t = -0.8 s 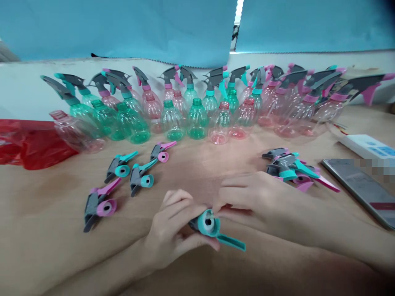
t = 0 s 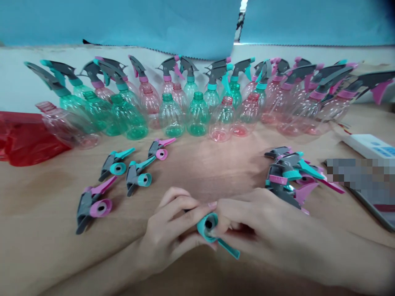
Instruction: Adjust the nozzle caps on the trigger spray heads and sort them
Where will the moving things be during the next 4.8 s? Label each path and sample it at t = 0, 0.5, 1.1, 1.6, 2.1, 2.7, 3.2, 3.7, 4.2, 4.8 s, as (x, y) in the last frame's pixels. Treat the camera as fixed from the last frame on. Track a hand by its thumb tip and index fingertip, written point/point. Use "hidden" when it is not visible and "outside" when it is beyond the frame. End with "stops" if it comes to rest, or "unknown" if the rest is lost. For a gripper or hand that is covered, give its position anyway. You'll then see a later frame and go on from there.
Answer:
teal and gray trigger spray head: (209, 228) (204, 225) (207, 223) (204, 217) (204, 214) (203, 214) (200, 212) (202, 215) (202, 215) (205, 222)
small white ring gasket: (210, 225) hidden hidden hidden hidden hidden (207, 207) (205, 213) (204, 212) (209, 219)
left hand: (213, 240)/(216, 208) (207, 237)/(214, 210) (205, 233)/(212, 206) (206, 223)/(212, 198) (211, 223)/(211, 196) (211, 223)/(210, 197) (214, 225)/(208, 198) (215, 231)/(209, 203) (214, 229)/(209, 201) (213, 233)/(212, 202)
right hand: (221, 232)/(223, 243) (235, 241)/(218, 251) (224, 220)/(218, 224) (221, 221)/(217, 234) (223, 212)/(215, 221) (224, 213)/(219, 225) (213, 210)/(208, 218) (216, 210)/(211, 212) (218, 216)/(211, 223) (219, 221)/(214, 229)

